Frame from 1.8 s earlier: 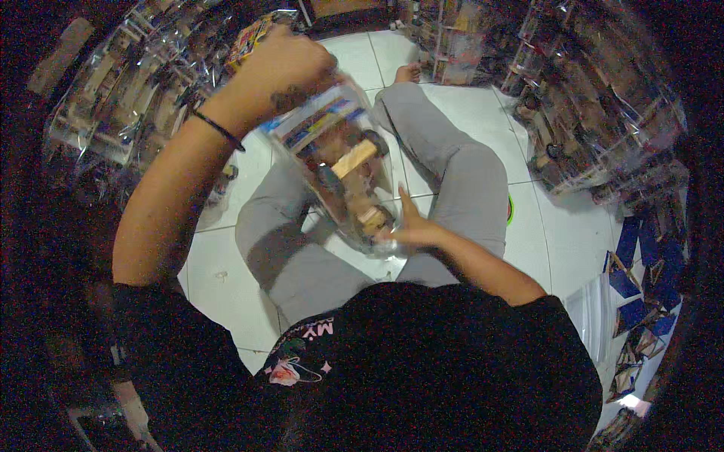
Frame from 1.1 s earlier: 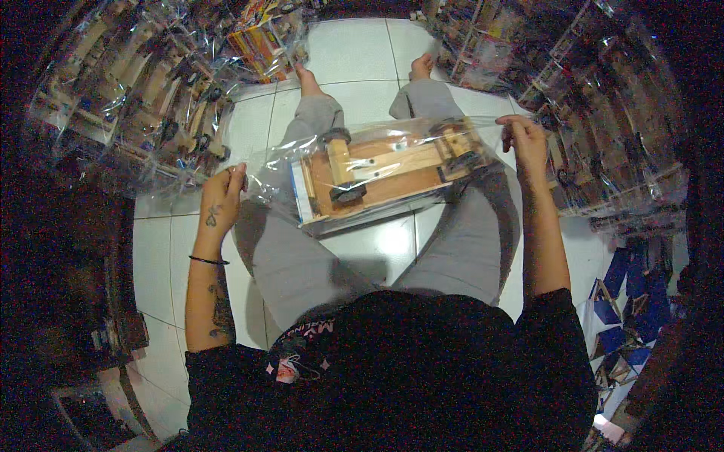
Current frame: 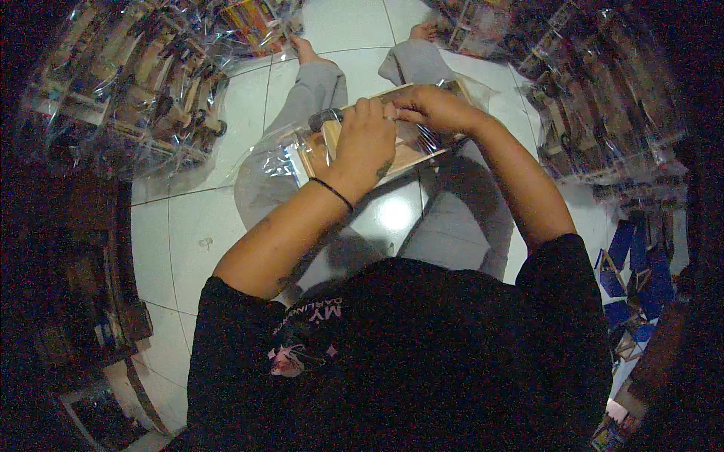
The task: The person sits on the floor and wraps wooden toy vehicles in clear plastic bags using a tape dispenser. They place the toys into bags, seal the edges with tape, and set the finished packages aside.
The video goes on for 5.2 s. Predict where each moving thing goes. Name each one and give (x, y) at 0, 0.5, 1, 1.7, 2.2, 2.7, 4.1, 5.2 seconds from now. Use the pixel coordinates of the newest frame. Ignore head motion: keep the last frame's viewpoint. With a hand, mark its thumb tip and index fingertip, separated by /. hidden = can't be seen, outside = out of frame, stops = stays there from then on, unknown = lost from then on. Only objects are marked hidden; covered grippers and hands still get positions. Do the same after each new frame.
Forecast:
wooden toy truck in clear plastic bag: (382, 138) (386, 136) (383, 136) (378, 139) (380, 136) (383, 133) (408, 144) (419, 157)
green and orange tape dispenser: hidden (522, 192) (568, 148) (401, 58) (449, 172) (437, 200) (503, 176) (503, 176)
left hand: (386, 127)/(382, 120) (379, 122)/(375, 121) (386, 118)/(382, 120) (391, 121)/(390, 117) (397, 116)/(396, 112) (380, 112)/(376, 113) (372, 138)/(370, 131) (406, 249)/(437, 166)
right hand: (391, 116)/(395, 111) (511, 198)/(523, 200) (576, 162)/(569, 151) (396, 41)/(392, 39) (465, 175)/(465, 136) (453, 210)/(454, 181) (437, 87)/(412, 97) (430, 92)/(420, 87)

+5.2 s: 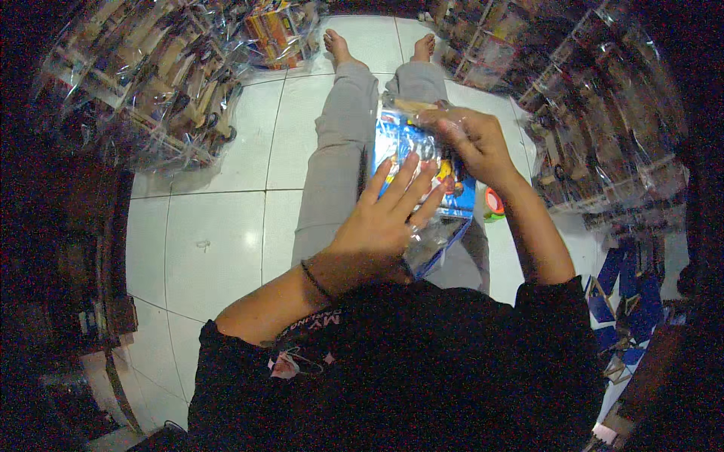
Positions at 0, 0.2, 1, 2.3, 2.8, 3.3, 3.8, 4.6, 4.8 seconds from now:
wooden toy truck in clear plastic bag: (423, 175) (424, 174) (418, 178) (423, 166) (422, 188) (418, 183) (416, 173) (400, 85) (401, 87)
green and orange tape dispenser: (493, 203) (493, 203) (493, 203) (504, 189) (391, 130) (432, 137) (490, 173) (496, 196) (496, 196)
left hand: (405, 261)/(440, 184) (404, 192)/(403, 100) (407, 231)/(429, 189) (426, 246)/(439, 179) (426, 266)/(434, 187) (415, 277)/(425, 196) (400, 271)/(423, 196) (403, 44)/(360, 49) (394, 53)/(378, 51)
right hand: (438, 117)/(429, 113) (451, 77)/(444, 59) (425, 113)/(417, 106) (508, 184)/(503, 184) (418, 123)/(383, 84) (479, 164)/(432, 128) (510, 194)/(489, 179) (460, 108)/(454, 92) (464, 54)/(430, 47)

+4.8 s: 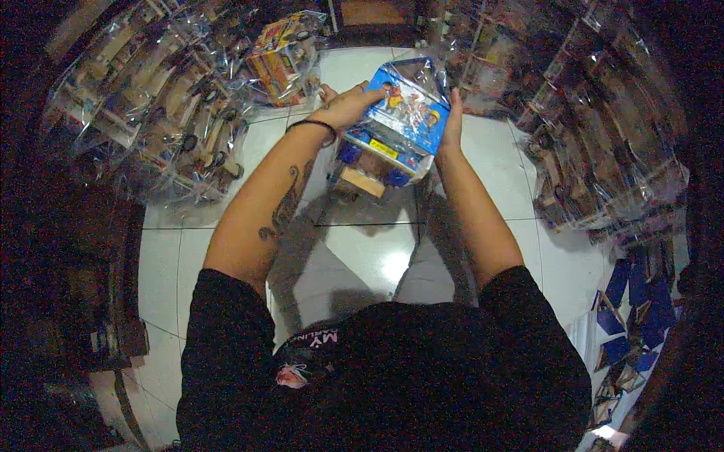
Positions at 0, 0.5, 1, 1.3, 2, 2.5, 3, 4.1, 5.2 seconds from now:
wooden toy truck in clear plastic bag: (394, 127) (416, 196) (414, 209) (414, 211) (415, 207) (420, 227) (425, 221) (409, 199) (342, 203)
green and orange tape dispenser: (491, 226) (491, 226) (491, 226) (493, 219) (495, 208) (337, 231) (370, 214) (502, 232) hidden
left hand: (384, 93)/(371, 90) (386, 203)/(359, 160) (411, 266)/(404, 163) (417, 261)/(419, 155) (426, 267)/(435, 205) (421, 262)/(430, 217) (412, 278)/(421, 241) (486, 252)/(499, 209) (415, 247)/(425, 213)
right hand: (453, 88)/(420, 83) (447, 120)/(467, 90) (455, 153)/(469, 106) (401, 281)/(408, 200) (501, 205)/(512, 201) (374, 226)/(360, 187) (457, 205)/(404, 178) (507, 230)/(519, 218) (349, 133)/(347, 155)

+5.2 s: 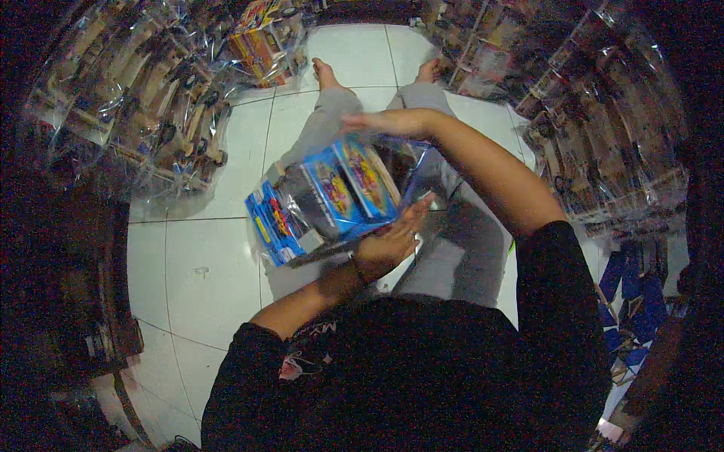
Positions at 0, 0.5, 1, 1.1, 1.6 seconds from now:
wooden toy truck in clear plastic bag: (337, 194) (321, 200) (304, 213) (307, 209) (299, 209)
left hand: (414, 239)/(426, 204) (304, 209)/(266, 180) (273, 195)/(269, 191) (275, 176)/(274, 172) (279, 166)/(278, 158)
right hand: (346, 119)/(342, 141) (314, 156)/(300, 127) (312, 166)/(311, 150) (305, 154)/(302, 137) (298, 158)/(299, 144)

